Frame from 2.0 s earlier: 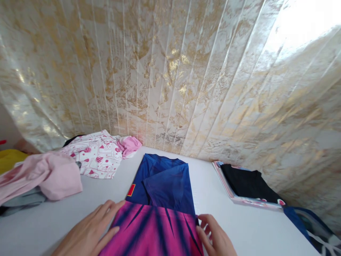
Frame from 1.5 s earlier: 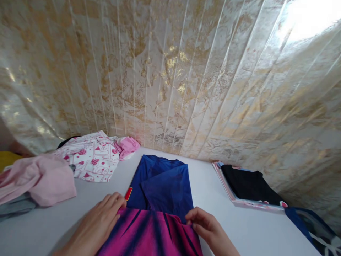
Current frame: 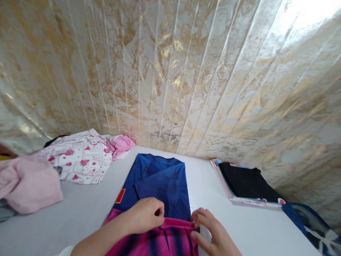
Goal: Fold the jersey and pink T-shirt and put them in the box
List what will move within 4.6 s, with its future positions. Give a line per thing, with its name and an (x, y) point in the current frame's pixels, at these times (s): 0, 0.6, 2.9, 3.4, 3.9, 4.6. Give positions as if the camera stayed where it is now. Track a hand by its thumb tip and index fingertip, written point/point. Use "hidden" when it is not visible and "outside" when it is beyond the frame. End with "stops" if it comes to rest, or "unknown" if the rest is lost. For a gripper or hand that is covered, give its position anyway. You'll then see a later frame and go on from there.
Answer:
navy and magenta jersey: (166, 208) (166, 210) (151, 211) (153, 206) (156, 196) (155, 192)
right hand: (191, 233)/(195, 237) (185, 223)/(184, 218) (189, 255)/(178, 239) unknown

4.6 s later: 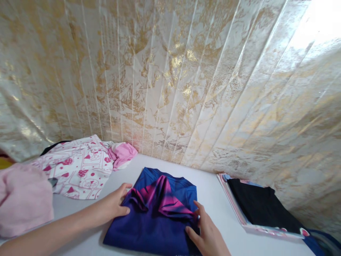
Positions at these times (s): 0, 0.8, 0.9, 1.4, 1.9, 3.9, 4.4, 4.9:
navy and magenta jersey: (159, 213) (163, 203) (166, 201) (164, 204) (166, 204) (167, 213) (167, 210) (170, 211)
left hand: (130, 212)/(138, 191) (149, 173)/(148, 167) (150, 171)/(148, 166) (137, 200)/(138, 183) (134, 200)/(135, 202) (186, 182)/(190, 184) (192, 181)/(190, 178) (193, 184)/(192, 181)
right hand: (192, 230)/(191, 208) (196, 197)/(193, 187) (197, 197)/(193, 188) (196, 200)/(193, 189) (196, 207)/(194, 192) unknown

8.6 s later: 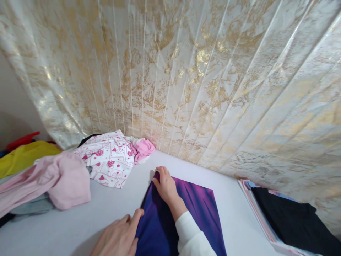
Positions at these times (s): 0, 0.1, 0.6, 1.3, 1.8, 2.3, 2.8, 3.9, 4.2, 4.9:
navy and magenta jersey: (178, 217) (172, 221) (181, 219) (175, 218) (191, 220) (179, 210) (175, 224) (172, 217) (173, 215) (164, 211)
right hand: (158, 179)/(157, 170) (165, 183)/(163, 172) (199, 228)/(206, 211) (197, 200)/(206, 190) (158, 211)/(160, 199) (187, 184)/(181, 181) (217, 227)/(217, 211) (209, 199)/(207, 198) (211, 202)/(208, 197) (155, 175)/(153, 174)

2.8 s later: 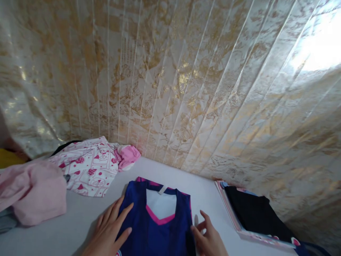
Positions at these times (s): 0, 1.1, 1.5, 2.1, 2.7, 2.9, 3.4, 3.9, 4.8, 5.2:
navy and magenta jersey: (158, 228) (154, 221) (155, 219) (147, 215) (146, 213) (144, 214) (146, 214) (166, 237) (165, 231) (171, 229)
left hand: (124, 224)/(132, 204) (136, 185)/(144, 181) (139, 184)/(146, 176) (108, 226)/(108, 234) (108, 235)/(108, 244) (114, 228)/(103, 249) (105, 244)/(116, 220) unknown
right hand: (194, 224)/(196, 211) (189, 200)/(187, 200) (191, 202)/(189, 198) (139, 181)/(137, 181) (139, 178)/(139, 182) (138, 181)/(135, 184) (154, 198)/(149, 187) (196, 231)/(195, 216) unknown

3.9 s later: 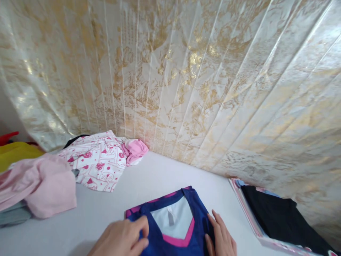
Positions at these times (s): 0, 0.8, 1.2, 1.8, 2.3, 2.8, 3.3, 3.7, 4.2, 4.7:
navy and magenta jersey: (176, 235) (175, 231) (182, 230) (182, 226) (179, 227) (180, 228) (179, 226) (184, 223) (181, 222) (177, 214)

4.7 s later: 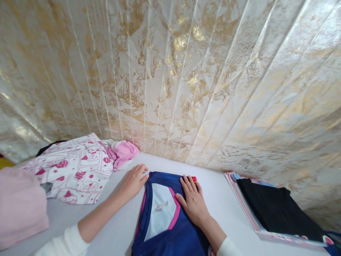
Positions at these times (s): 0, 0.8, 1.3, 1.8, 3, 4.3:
navy and magenta jersey: (172, 219) (172, 215) (171, 215) (171, 212) (170, 211) (174, 213)
left hand: (147, 174)/(149, 172) (145, 172)/(152, 169) (156, 172)/(156, 172) (152, 172)/(158, 171) outside (148, 252)/outside
right hand: (176, 193)/(181, 179) (175, 196)/(179, 181) (168, 203)/(172, 186) (176, 215)/(179, 194) (202, 232)/(195, 219) outside

